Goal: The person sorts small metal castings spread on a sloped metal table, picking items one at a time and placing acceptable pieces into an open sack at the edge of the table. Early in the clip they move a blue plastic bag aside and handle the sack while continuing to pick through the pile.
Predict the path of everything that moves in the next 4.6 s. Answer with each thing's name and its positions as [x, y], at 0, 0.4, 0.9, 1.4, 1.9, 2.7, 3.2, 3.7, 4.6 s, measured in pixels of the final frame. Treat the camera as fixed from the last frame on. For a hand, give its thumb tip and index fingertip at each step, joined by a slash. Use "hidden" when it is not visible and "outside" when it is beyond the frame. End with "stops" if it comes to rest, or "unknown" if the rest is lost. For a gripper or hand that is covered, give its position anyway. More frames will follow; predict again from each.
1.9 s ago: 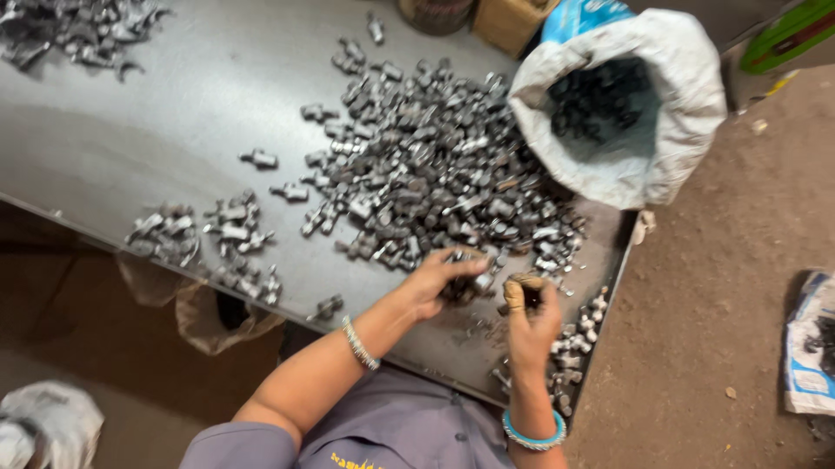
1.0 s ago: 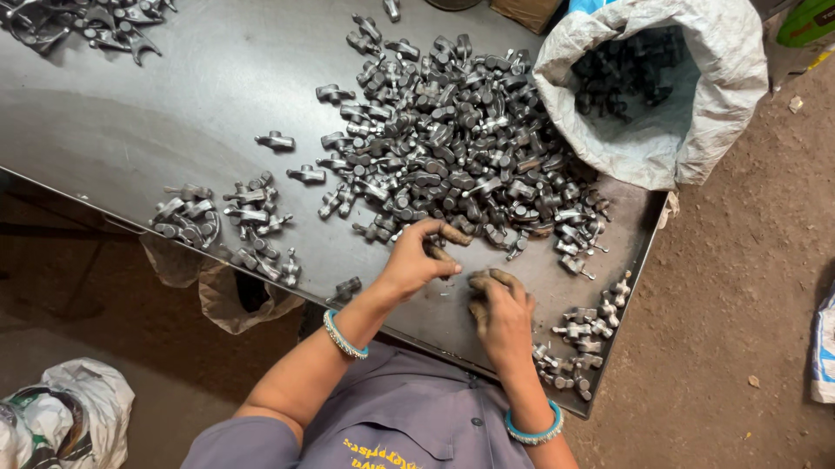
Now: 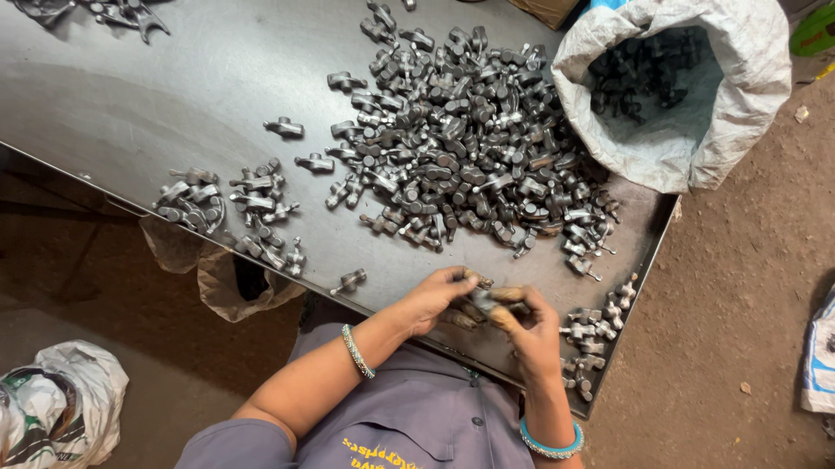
small metal casting: [480, 302] [445, 290] hidden hidden hidden hidden hidden hidden hidden
small metal casting: hidden hidden [510, 287] [459, 298] hidden hidden hidden hidden hidden
small metal casting: hidden hidden hidden hidden [515, 259] [510, 307] [494, 301] [435, 289] hidden
small metal casting: hidden hidden hidden hidden hidden hidden hidden [490, 277] [483, 309]
left hand: [478, 273]/[484, 281] [463, 256]/[466, 267] [490, 294]/[485, 281] [470, 261]/[476, 275] [382, 238]/[366, 209] [430, 280]/[415, 257] [477, 294]/[477, 295] [448, 246]/[475, 263] [471, 271]/[493, 288]
right hand: [498, 303]/[502, 288] [488, 239]/[498, 224] [524, 300]/[536, 283] [505, 301]/[510, 285] [514, 270]/[526, 250] [524, 306]/[518, 289] [507, 314]/[511, 295] [485, 280]/[513, 259] [520, 314]/[520, 298]

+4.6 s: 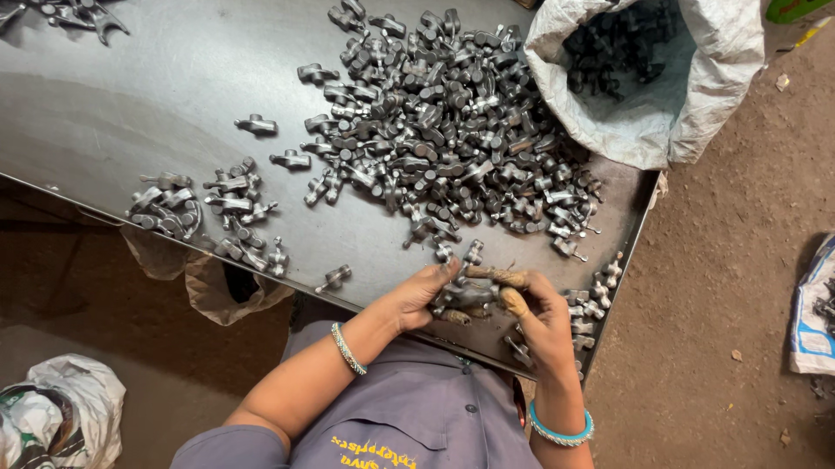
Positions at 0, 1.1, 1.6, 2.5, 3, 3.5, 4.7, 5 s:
small metal casting: [471, 296] [445, 300] [441, 297] hidden hidden hidden hidden hidden
small metal casting: hidden [491, 291] [480, 286] [409, 255] [443, 282] [409, 253] hidden hidden
small metal casting: [474, 253] [474, 253] [474, 253] [494, 285] [489, 285] [426, 237] hidden hidden
left hand: [456, 258]/[480, 274] [464, 279]/[470, 277] [456, 264]/[469, 275] [426, 265]/[427, 239] [462, 274]/[472, 272] [422, 212]/[438, 214] [323, 204]/[295, 119] [336, 217]/[311, 147]
right hand: [508, 298]/[507, 283] [506, 298]/[501, 283] [490, 299]/[490, 278] [493, 295]/[510, 277] [508, 285]/[498, 273] [455, 255]/[444, 236] [633, 346]/[646, 332] [610, 320]/[631, 317]

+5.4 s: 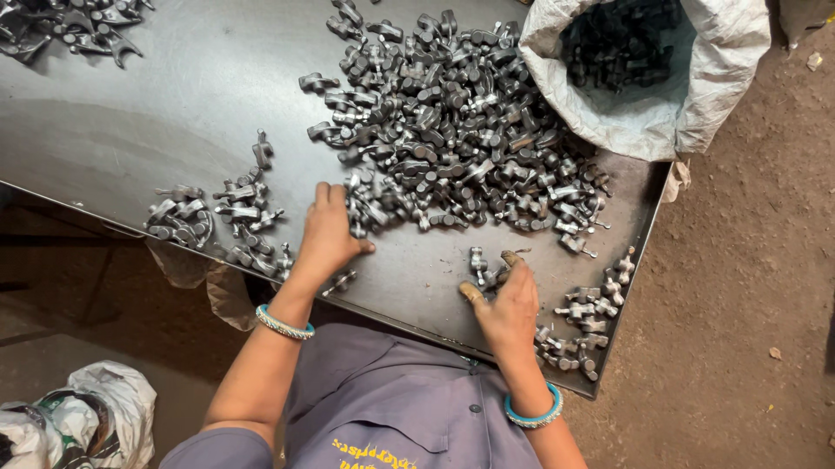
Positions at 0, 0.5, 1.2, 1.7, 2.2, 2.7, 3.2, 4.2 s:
small metal casting: [497, 278] [563, 300] hidden hidden hidden hidden hidden hidden
small metal casting: [478, 262] [478, 262] [478, 262] [506, 276] [483, 287] [460, 266] [431, 264] hidden
small metal casting: hidden hidden hidden hidden hidden hidden [485, 262] [549, 313]
left hand: [373, 248]/[345, 196] [447, 291]/[434, 239] [442, 301]/[444, 252] [472, 294]/[462, 250] [478, 284]/[481, 274] [452, 252]/[460, 257] [437, 242]/[446, 242] [472, 297]/[475, 266]
right hand: [466, 287]/[511, 257] [568, 315]/[579, 292] [528, 306]/[549, 287] [522, 292]/[536, 278] [511, 297]/[509, 288] [503, 284]/[519, 269] [492, 277]/[511, 264] [538, 316]/[552, 302]

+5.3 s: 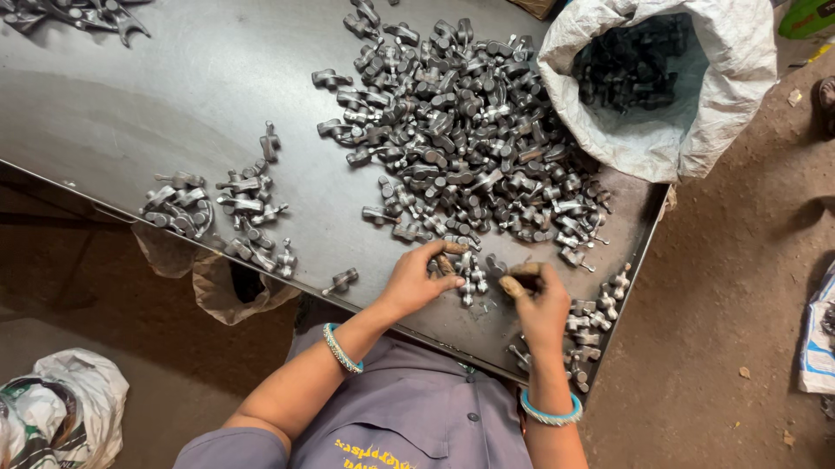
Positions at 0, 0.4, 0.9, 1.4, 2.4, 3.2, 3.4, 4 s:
small metal casting: [497, 268] [493, 295] [440, 267] [417, 266] hidden hidden hidden hidden
small metal casting: hidden hidden [479, 278] [493, 284] [639, 391] hidden hidden hidden
small metal casting: hidden hidden hidden [458, 289] [458, 289] [492, 294] [507, 303] [470, 306]
small metal casting: hidden hidden hidden [469, 270] [469, 270] [469, 270] [469, 270] [496, 280]
left hand: [462, 284]/[463, 249] [482, 295]/[492, 274] [435, 246]/[444, 250] [419, 233]/[430, 239] [448, 287]/[448, 257] [459, 296]/[469, 270] [476, 306]/[483, 284] [472, 279]/[480, 283]
right hand: [506, 279]/[516, 270] [515, 303]/[507, 293] [485, 303]/[495, 278] [489, 296]/[509, 282] [628, 388]/[653, 381] [487, 307]/[502, 290] [517, 316]/[514, 297] [494, 290]/[503, 269]

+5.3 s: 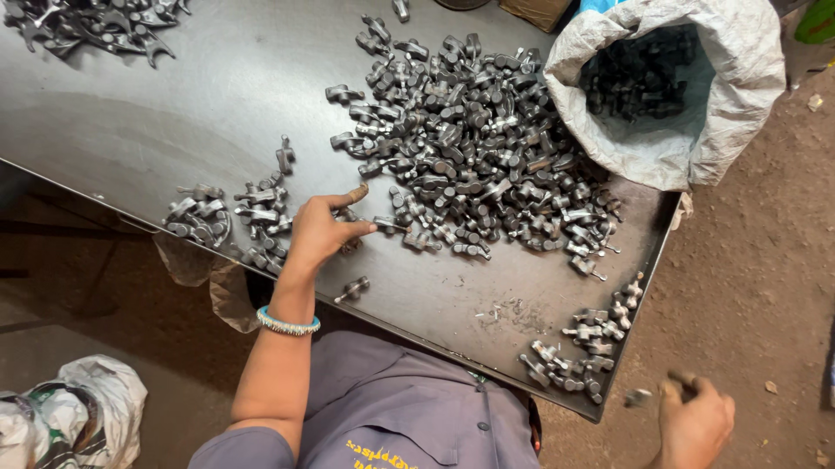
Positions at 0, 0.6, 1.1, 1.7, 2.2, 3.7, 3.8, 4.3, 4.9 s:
small metal casting: hidden [473, 263] [642, 348] hidden hidden hidden hidden hidden hidden
small metal casting: hidden hidden hidden [489, 321] [504, 324] [450, 283] [445, 281] [458, 302] [420, 267]
small metal casting: hidden hidden hidden [484, 292] [484, 292] [495, 287] [499, 287] [512, 302] [438, 260]
left hand: [375, 232]/[365, 198] [405, 255]/[398, 226] [450, 292]/[447, 265] [462, 298]/[463, 270] [455, 295]/[453, 268] [447, 258]/[463, 260] [440, 255]/[454, 256] [473, 271]/[490, 278] [414, 225]/[445, 236]
right hand: [662, 380]/[676, 369] [474, 275]/[471, 257] [624, 348]/[647, 340] [599, 352]/[624, 346] [496, 322]/[519, 305] [492, 305]/[514, 280] [498, 300]/[520, 279] [524, 310]/[525, 290] [481, 289]/[503, 276]

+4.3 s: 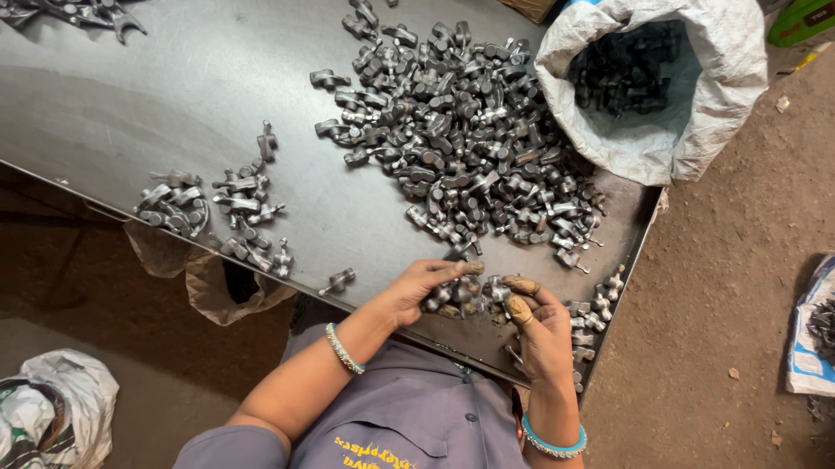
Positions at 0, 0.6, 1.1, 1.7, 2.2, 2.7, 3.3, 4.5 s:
small metal casting: [444, 294] [406, 259] [424, 270] hidden hidden hidden hidden hidden
small metal casting: [497, 294] [424, 252] [441, 265] hidden hidden hidden hidden hidden
small metal casting: hidden [475, 271] [521, 289] [580, 213] hidden hidden hidden hidden
small metal casting: hidden hidden hidden hidden [504, 249] [503, 288] [453, 297] [454, 296]
left hand: [459, 263]/[475, 270] [400, 216]/[431, 228] [423, 226]/[454, 241] [590, 149]/[578, 94] [427, 236]/[411, 182] [444, 263]/[441, 237] [452, 256]/[466, 272] [462, 267]/[472, 280]
right hand: [508, 303]/[510, 282] [466, 281]/[488, 268] [529, 290]/[516, 278] [558, 217]/[575, 196] [495, 256]/[510, 236] [513, 299]/[518, 283] [514, 275]/[527, 259] [504, 274]/[509, 246]

